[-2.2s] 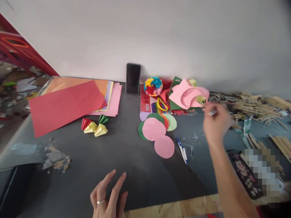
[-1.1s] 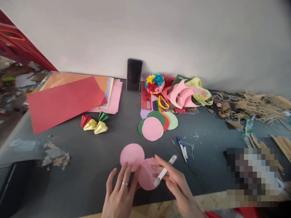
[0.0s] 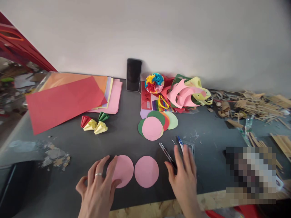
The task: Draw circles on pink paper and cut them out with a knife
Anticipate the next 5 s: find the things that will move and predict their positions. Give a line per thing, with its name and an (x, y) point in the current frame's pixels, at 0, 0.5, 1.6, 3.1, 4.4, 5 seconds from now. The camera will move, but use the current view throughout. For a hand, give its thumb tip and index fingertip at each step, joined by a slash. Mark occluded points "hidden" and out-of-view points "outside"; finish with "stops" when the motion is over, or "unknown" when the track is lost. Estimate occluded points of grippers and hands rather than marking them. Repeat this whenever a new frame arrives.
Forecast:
pink paper circle: (121, 171) (121, 172) (123, 173) (123, 183) (130, 183) (128, 184)
pink paper circle: (152, 128) (152, 128) (152, 128) (152, 128) (146, 130) (168, 110)
blue and white drawing compass: (181, 142) (172, 147) (177, 152) stops
dark green paper circle: (156, 116) (156, 116) (156, 116) (156, 116) (139, 122) (137, 126)
left hand: (111, 173)/(116, 159) (110, 174)/(113, 160) (111, 179)/(121, 165) (117, 185)/(115, 162) (129, 184)/(130, 183) (126, 182)/(129, 181)
right hand: (168, 161)/(176, 147) (170, 159)/(176, 147) (134, 178)/(122, 167) (139, 197)/(122, 195) (152, 136)/(148, 122) (167, 117)/(168, 115)

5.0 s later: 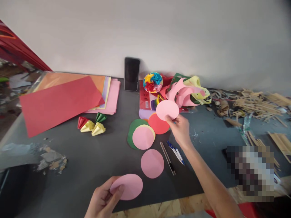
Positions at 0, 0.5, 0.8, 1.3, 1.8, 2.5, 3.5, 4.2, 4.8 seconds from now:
pink paper circle: (127, 187) (129, 188) (127, 188) (128, 189) (126, 188) (153, 198) (135, 189) (134, 195) (123, 189)
pink paper circle: (152, 163) (152, 163) (152, 163) (152, 163) (152, 163) (152, 163) (149, 165) (143, 157) (138, 150)
pink paper circle: (167, 110) (159, 115) (159, 115) (159, 115) (159, 115) (158, 116) (147, 163) (142, 157) (138, 151)
pink paper circle: (143, 137) (141, 135) (147, 129) (148, 130) (153, 127) (158, 117) (146, 163) (142, 156) (138, 150)
pale yellow paper circle: (152, 130) (144, 129) (138, 129) (138, 131) (145, 132) stops
left hand: (125, 185)/(128, 183) (125, 189)/(129, 186) (124, 187)/(128, 183) (126, 186)/(129, 184) (124, 187)/(127, 185) (146, 204)/(155, 201) (128, 186)/(136, 169) (123, 191)/(131, 178) (120, 191)/(120, 163)
right hand: (166, 117)/(167, 114) (138, 140)/(142, 116) (147, 124)/(145, 123) (149, 126)/(148, 118) (158, 120)/(158, 120) (158, 120)/(162, 114) (155, 162)/(154, 151) unknown

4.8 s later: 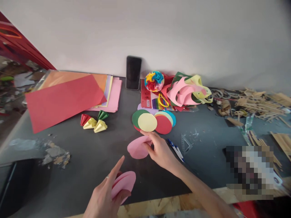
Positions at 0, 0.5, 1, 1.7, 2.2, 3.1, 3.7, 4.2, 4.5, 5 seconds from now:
pink paper circle: (124, 185) (126, 181) (129, 184) (132, 178) (148, 124) stops
pink paper circle: (139, 147) (138, 168) (136, 179) (134, 178) hidden hidden hidden hidden hidden hidden
pink paper circle: (139, 147) (138, 168) (135, 179) (134, 178) hidden hidden hidden hidden hidden hidden
pink paper circle: (139, 147) (138, 168) (136, 179) (134, 178) hidden hidden hidden hidden hidden hidden
pink paper sheet: (115, 94) (115, 94) (115, 94) (115, 94) (115, 94) (109, 85) (149, 95) (116, 178) (119, 177) (123, 176)
left hand: (121, 187)/(121, 160) (127, 179)/(121, 160) (128, 179)/(125, 180) (127, 182)/(128, 167) (126, 186)/(129, 176) (116, 188)/(123, 183) (108, 191)/(104, 179) unknown
right hand: (146, 142)/(141, 132) (145, 168)/(144, 171) (138, 182)/(132, 166) (142, 176)/(132, 156) (131, 111)/(131, 103) (118, 87)/(115, 78) (184, 99)/(189, 87) (157, 182)/(159, 165) (182, 159)/(185, 150) (185, 147)/(193, 144)

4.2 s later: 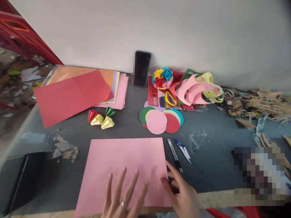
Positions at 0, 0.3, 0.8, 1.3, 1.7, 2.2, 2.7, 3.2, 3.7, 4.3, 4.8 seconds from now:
pink paper sheet: (124, 174) (126, 174) (129, 173) (129, 173) (131, 172) (137, 173) (148, 170) (151, 169) stops
clear triangular ruler: (193, 144) (193, 144) (197, 143) (181, 165) (173, 165) (183, 159) (193, 158) (151, 172) (145, 171) (141, 155) (136, 159)
blue and white drawing compass: (183, 151) (183, 151) (183, 151) (183, 151) (183, 151) (183, 148) (196, 153) (154, 166) (135, 176) (99, 184) (131, 183)
right hand: (164, 180)/(166, 163) (191, 160)/(193, 150) (193, 147)/(201, 144) (187, 160)/(181, 148) (175, 160)/(176, 155) (186, 152)/(189, 154) (197, 158)/(197, 156) (152, 177)/(152, 170) (141, 177)/(138, 168) (143, 173)/(142, 154) (135, 191)/(130, 186)

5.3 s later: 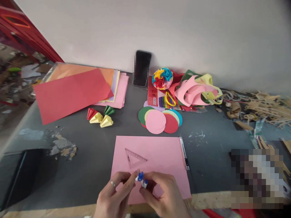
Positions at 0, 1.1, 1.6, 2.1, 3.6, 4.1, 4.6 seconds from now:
clear triangular ruler: (134, 158) (128, 158) stops
blue and white drawing compass: (141, 179) (150, 140) (146, 138) hidden (136, 139) stops
left hand: (128, 185)/(138, 175) (129, 175)/(135, 161) (127, 175)/(136, 160) (126, 176)/(136, 161) (129, 176)/(135, 160) (126, 177)/(135, 161) (125, 178)/(135, 161)
right hand: (143, 190)/(136, 176) (151, 138)/(148, 143) (146, 137)/(141, 141) unknown

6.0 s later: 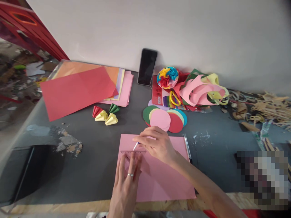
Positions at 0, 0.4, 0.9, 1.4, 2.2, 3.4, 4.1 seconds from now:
clear triangular ruler: (133, 156) (132, 156) (132, 156) (132, 156) (133, 157) (128, 179) (139, 162)
blue and white drawing compass: (137, 144) (131, 145) (127, 142) (125, 142) (139, 140) hidden (174, 147)
left hand: (130, 176)/(139, 159) (130, 178)/(139, 161) (131, 177)/(139, 160) (131, 176)/(139, 159) (132, 176)/(140, 160) (138, 196)/(142, 182) (143, 182)/(149, 169)
right hand: (141, 140)/(132, 142) (142, 150)/(133, 153) (133, 137)/(125, 135) (130, 134)/(121, 134) (152, 135)/(146, 139) (116, 147)/(122, 155) (188, 145)/(186, 160)

